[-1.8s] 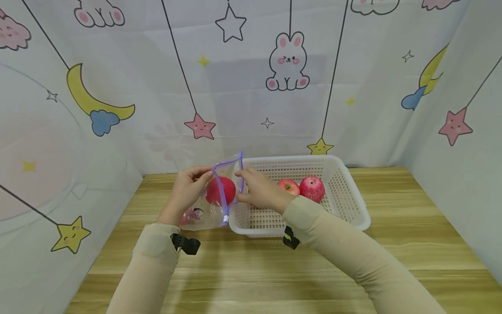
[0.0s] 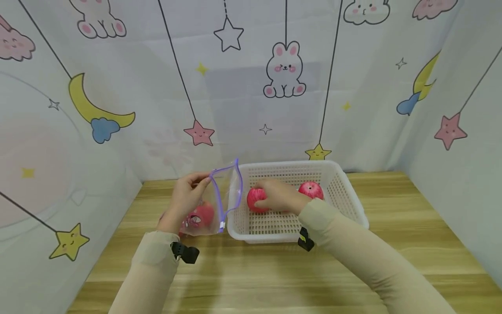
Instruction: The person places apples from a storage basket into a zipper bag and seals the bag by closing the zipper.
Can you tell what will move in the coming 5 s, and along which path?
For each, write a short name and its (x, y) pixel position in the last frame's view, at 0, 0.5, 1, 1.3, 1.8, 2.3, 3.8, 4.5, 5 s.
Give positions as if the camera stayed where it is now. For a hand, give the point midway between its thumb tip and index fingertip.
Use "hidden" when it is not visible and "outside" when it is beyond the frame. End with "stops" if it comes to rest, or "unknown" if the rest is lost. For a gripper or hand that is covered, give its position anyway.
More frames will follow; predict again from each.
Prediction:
right hand: (250, 195) (254, 195) (258, 195) (260, 194) (263, 193) (268, 191) (274, 187) stops

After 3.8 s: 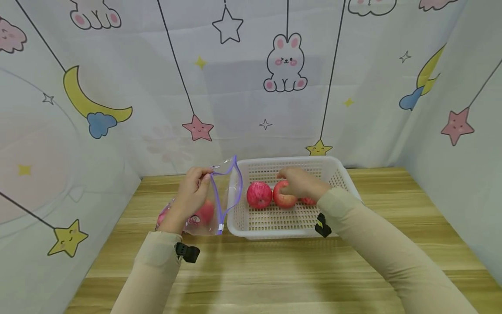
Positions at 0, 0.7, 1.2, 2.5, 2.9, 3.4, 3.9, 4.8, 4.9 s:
right hand: (274, 183) (275, 183) (274, 184) (277, 191) stops

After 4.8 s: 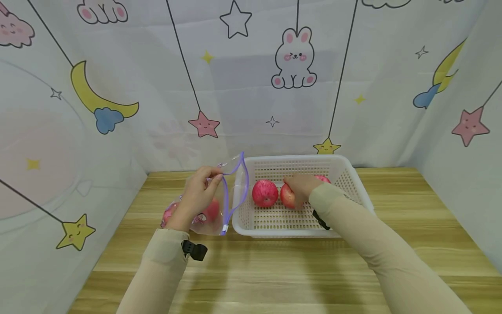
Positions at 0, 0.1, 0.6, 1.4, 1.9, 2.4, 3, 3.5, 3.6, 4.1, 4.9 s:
red and yellow apple: (292, 194) (292, 194) (292, 190) (288, 188) (283, 187) (281, 187) (278, 186) (275, 186) (274, 186) (270, 187) (258, 191)
right hand: (286, 192) (286, 192) (285, 189) (279, 189) (278, 186) (275, 185) (272, 186) (269, 186) (269, 187) (265, 187) (253, 190)

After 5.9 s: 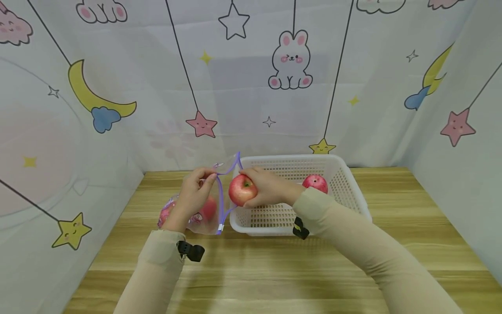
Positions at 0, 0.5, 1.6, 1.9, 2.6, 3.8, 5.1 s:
red and yellow apple: (243, 190) (239, 191) (229, 188) (219, 199) stops
left hand: (213, 174) (212, 173) (211, 172) (210, 172) (200, 164) (199, 166) (203, 169)
right hand: (238, 188) (233, 188) (234, 184) (236, 186) (245, 186) (261, 183) (268, 183)

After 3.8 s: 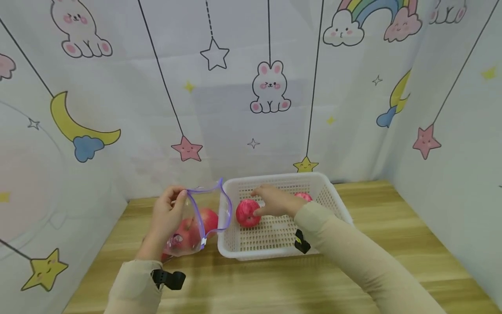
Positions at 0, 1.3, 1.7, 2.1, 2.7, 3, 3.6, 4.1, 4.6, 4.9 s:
clear zipper bag with purple seal: (196, 221) (193, 222) (193, 223) (192, 223) (191, 222) (191, 223) (191, 220) (189, 218) (187, 217) (187, 212)
left hand: (184, 191) (188, 194) (187, 195) (187, 195) (188, 195) (188, 195) (181, 189) (177, 181) (175, 177) (175, 171)
right hand: (248, 205) (255, 204) (252, 205) (251, 205) (248, 206) (246, 207) (244, 211) stops

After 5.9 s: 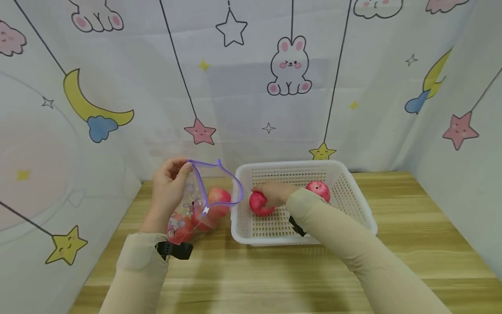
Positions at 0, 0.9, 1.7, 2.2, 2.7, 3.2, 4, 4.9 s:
streaked red apple: (261, 202) (264, 207) (266, 206) (265, 201) (262, 196) (258, 195) (255, 188) (242, 186)
left hand: (187, 162) (190, 166) (193, 166) (193, 167) (192, 169) stops
right hand: (254, 199) (256, 205) (258, 205) (256, 199) (254, 195) (251, 193) (248, 185) (234, 184)

